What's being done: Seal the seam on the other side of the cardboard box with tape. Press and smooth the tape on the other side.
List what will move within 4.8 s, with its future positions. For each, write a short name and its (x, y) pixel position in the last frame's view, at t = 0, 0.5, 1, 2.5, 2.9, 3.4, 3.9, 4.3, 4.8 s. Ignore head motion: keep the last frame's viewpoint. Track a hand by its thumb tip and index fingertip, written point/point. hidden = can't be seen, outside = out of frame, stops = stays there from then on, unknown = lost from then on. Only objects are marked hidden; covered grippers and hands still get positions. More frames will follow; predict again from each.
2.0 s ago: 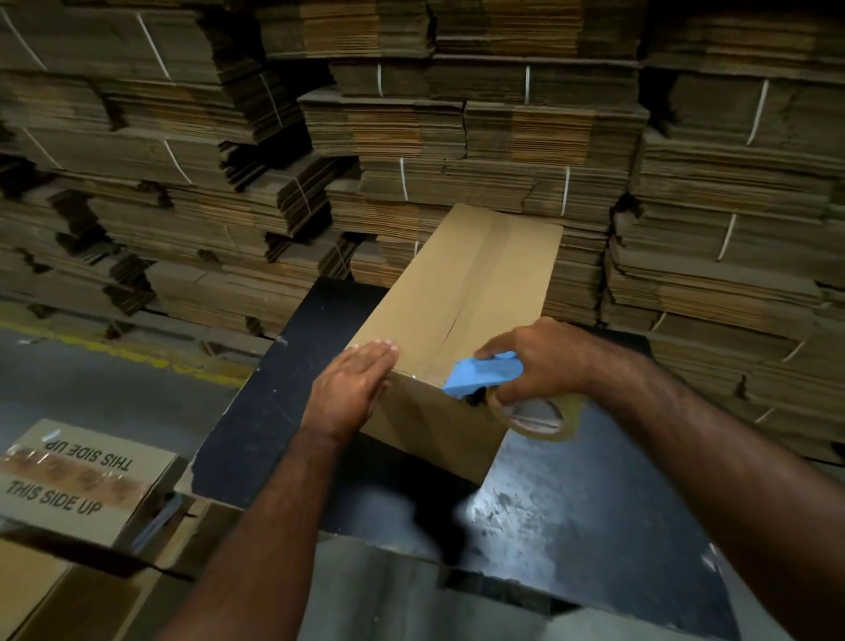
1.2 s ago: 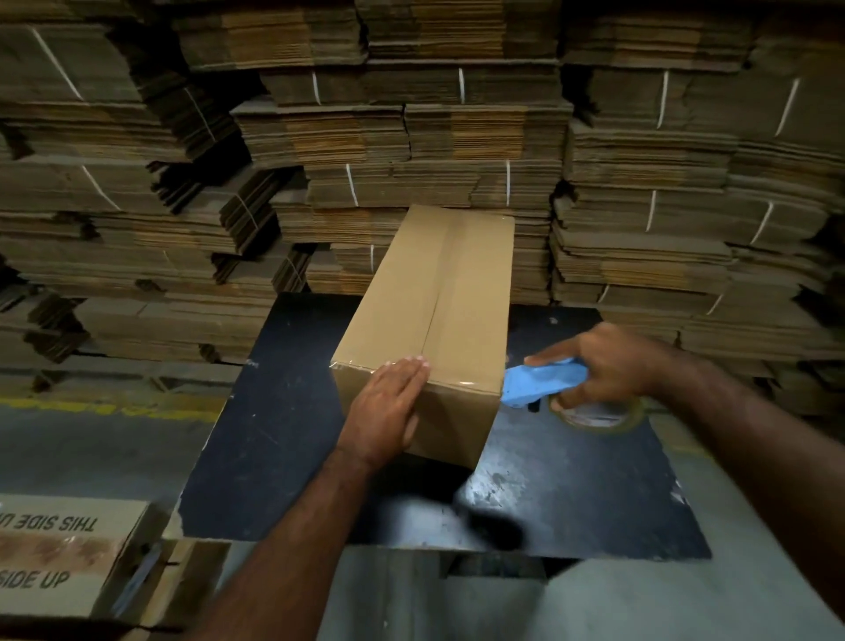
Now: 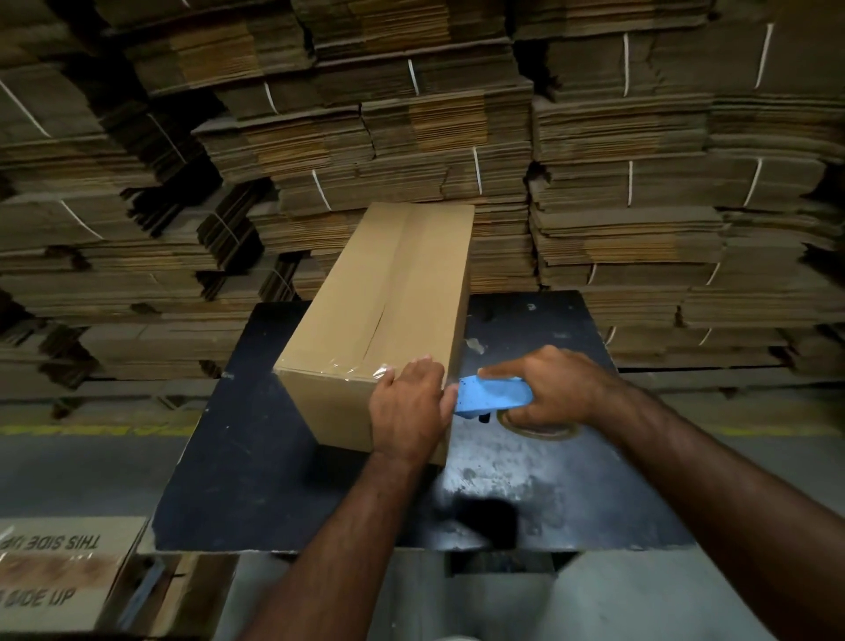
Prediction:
plain brown cardboard box: (383, 324) (389, 314) (400, 313) (359, 322) (351, 323) (344, 323) (357, 316) (368, 317) (380, 323)
blue tape dispenser with tape roll: (515, 403) (549, 429) (573, 449) (591, 460) stops
left hand: (453, 387)/(436, 384) (445, 381)/(434, 375) (469, 396)/(434, 364) (270, 380)/(295, 409) (291, 390)/(293, 399) (267, 380)/(266, 379) (309, 381)/(304, 359) (318, 380)/(307, 341) (336, 403)/(340, 365)
right hand: (504, 409)/(479, 365) (535, 450)/(532, 406) (561, 468)/(573, 425) (294, 356)/(304, 345) (292, 371)/(298, 353) (289, 399)/(306, 369) (321, 382)/(333, 355) (343, 375)/(359, 346) (354, 395)/(373, 359)

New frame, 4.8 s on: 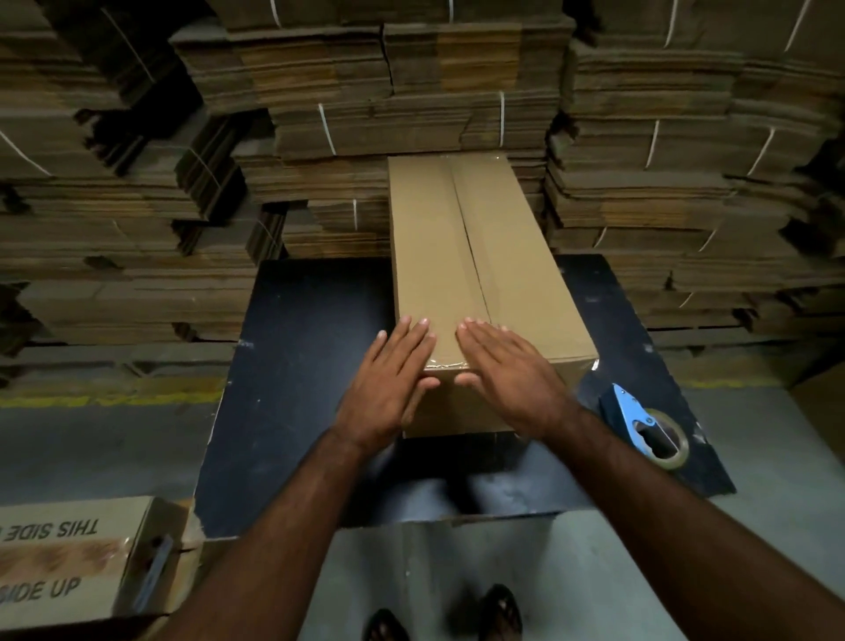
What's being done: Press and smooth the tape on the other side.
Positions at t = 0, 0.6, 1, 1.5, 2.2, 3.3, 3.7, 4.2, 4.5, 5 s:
plain brown cardboard box: (481, 288) (491, 286) (497, 289) (505, 289) (511, 284) (521, 278) (511, 282) stops
left hand: (434, 376)/(429, 334) (480, 366)/(472, 327) (473, 370)/(488, 325) (533, 363)/(527, 328) (532, 376)/(557, 327) (551, 368)/(574, 327) (544, 371)/(570, 330) stops
right hand: (459, 368)/(465, 327) (511, 347)/(516, 317) (525, 357)/(528, 323) (564, 351)/(559, 322) (597, 354)/(607, 313) (611, 358)/(616, 330) (589, 360)/(590, 336) (598, 310)/(581, 304) (578, 358)/(578, 322) (585, 314)/(589, 306)

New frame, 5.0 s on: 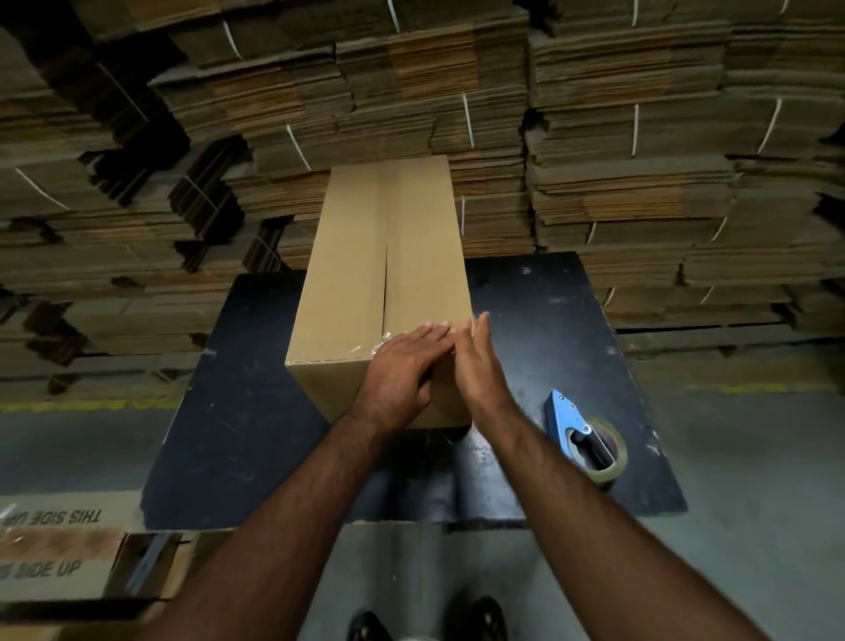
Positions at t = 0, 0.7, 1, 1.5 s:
plain brown cardboard box: (384, 288) (378, 303) (374, 341) (379, 345)
left hand: (422, 379)/(453, 331) (323, 348)/(291, 321) (319, 394)/(283, 358) (314, 410)/(275, 383)
right hand: (463, 319)/(486, 311) (435, 342)/(464, 305) (446, 392)/(477, 348) (452, 398)/(515, 374)

